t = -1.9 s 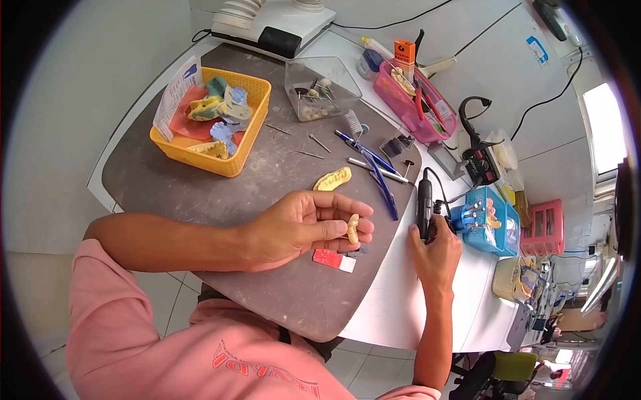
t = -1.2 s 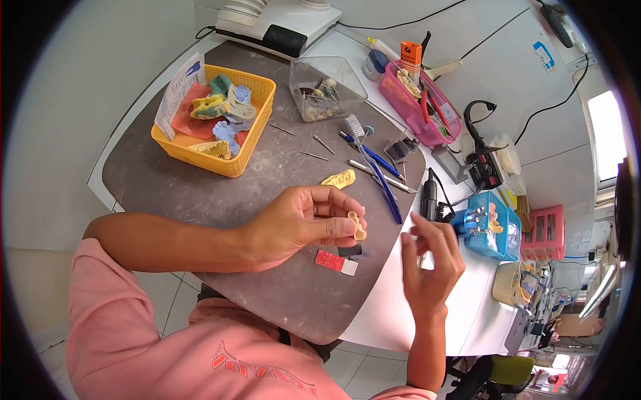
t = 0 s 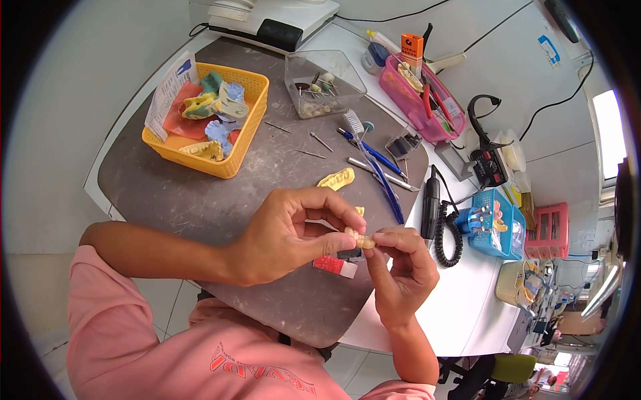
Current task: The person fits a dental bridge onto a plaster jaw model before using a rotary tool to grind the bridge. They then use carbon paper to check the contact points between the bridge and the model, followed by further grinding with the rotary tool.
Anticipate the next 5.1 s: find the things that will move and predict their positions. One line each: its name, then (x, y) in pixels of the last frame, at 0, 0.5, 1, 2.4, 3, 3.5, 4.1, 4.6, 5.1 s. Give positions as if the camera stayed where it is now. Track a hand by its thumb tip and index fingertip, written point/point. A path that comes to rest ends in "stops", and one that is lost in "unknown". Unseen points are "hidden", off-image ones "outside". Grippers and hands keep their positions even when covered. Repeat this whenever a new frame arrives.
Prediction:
small tooth-colored dental bridge: (361, 239) (359, 248) (368, 246) (381, 221) (389, 212) (374, 222) (369, 226) stops
yellow horseshoe-shaped plaster jaw model: (332, 184) (332, 184) (332, 184) (329, 195) (346, 188) (358, 211) (359, 214) stops
left hand: (348, 248)/(359, 223) (345, 251)/(362, 233) (350, 248)/(364, 236) (324, 218)/(336, 168) (342, 208)/(359, 164) (349, 228)/(365, 181) (350, 228)/(363, 185) (351, 229)/(364, 189) (350, 233)/(364, 193)
right hand: (364, 247)/(376, 233) (357, 255)/(382, 232) (364, 253)/(380, 235) (396, 223)/(402, 214) (390, 216)/(393, 207) (369, 227)/(367, 217) (361, 231)/(362, 224) (368, 227)/(368, 216) (363, 230)/(363, 223)

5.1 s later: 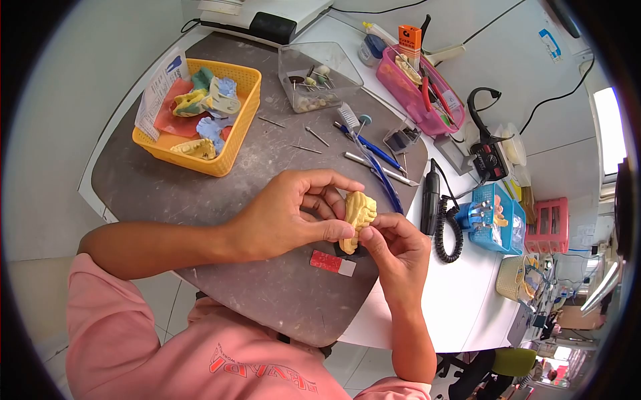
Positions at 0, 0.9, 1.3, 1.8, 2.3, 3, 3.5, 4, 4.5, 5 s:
small tooth-colored dental bridge: (366, 228) (364, 230) (364, 235) hidden hidden (368, 217) (356, 231) stops
yellow horseshoe-shaped plaster jaw model: (357, 217) (358, 221) (357, 222) (357, 223) (359, 223) (356, 210) (358, 229) stops
left hand: (348, 232)/(362, 190) (352, 228)/(362, 194) (352, 227)/(360, 195) (352, 235)/(359, 196) (349, 244)/(361, 196) (346, 225)/(343, 185) (345, 247)/(367, 220) (345, 256)/(365, 224) stops
right hand: (361, 227)/(361, 220) (361, 237)/(360, 225) (366, 234)/(365, 224) (362, 235)/(363, 225) (363, 237)/(362, 231) (371, 233)/(380, 209) (378, 235)/(385, 209) (379, 239)/(385, 218) stops

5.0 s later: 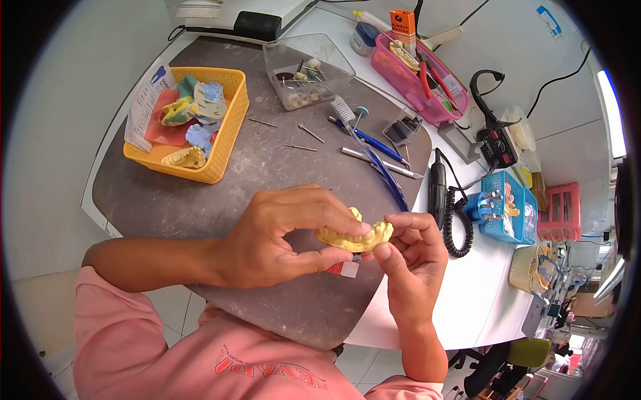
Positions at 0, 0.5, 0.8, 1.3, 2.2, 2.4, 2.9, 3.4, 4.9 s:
small tooth-colored dental bridge: (351, 236) (344, 228) (346, 227) (344, 229) (339, 182) (338, 185) (330, 190) hidden hidden
yellow horseshoe-shaped plaster jaw model: (355, 235) (351, 231) (353, 230) (352, 232) (341, 181) (338, 184) (332, 186) (339, 188) (339, 188)
small black carbon paper piece: (347, 248) (347, 248) (347, 248) (347, 248) (347, 248) (347, 249) (361, 238) (385, 221) (345, 209)
left hand: (340, 257)/(358, 229) (341, 250)/(352, 219) (341, 255)/(352, 224) (341, 254)/(351, 219) (325, 198)/(337, 175) (321, 195)/(333, 179) (320, 204)/(331, 182) (340, 191)/(349, 170) (335, 178)/(347, 159)
right hand: (374, 245)/(387, 217) (361, 244)/(379, 208) (363, 242)/(380, 207) (365, 242)/(381, 208) (385, 230)/(394, 201) (363, 250)/(366, 231) (372, 240)/(371, 230) (387, 214)/(379, 214) (347, 202)/(345, 198)

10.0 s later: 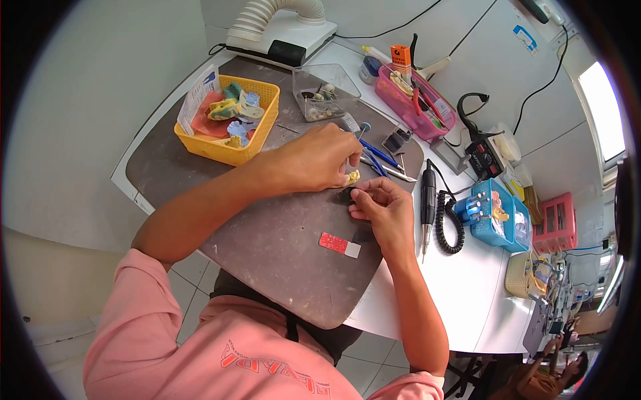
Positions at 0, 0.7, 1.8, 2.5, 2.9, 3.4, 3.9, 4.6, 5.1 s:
small black carbon paper piece: (347, 196) (337, 193) (334, 193) (332, 192) (332, 193) (331, 193) (332, 194) (333, 196) (340, 206)
right hand: (357, 189)/(356, 187) (346, 186)/(359, 183) (345, 184)/(358, 183) stops

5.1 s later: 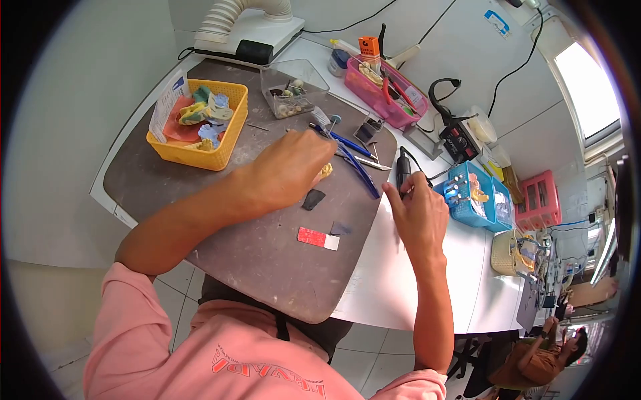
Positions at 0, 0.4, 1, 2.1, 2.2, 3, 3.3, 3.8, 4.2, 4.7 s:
black rotary tool with coiled cord: (404, 179) (404, 184) (443, 204) (396, 232) (395, 234) (389, 234) stops
left hand: (322, 168)/(325, 153) (323, 172)/(329, 155) (353, 195)/(358, 191) (342, 205)/(347, 196) stops
right hand: (386, 185)/(408, 191) (394, 201)/(415, 211) (422, 194)/(408, 199) (359, 225)/(373, 218) (358, 225)/(372, 218) (351, 227)/(365, 216) stops

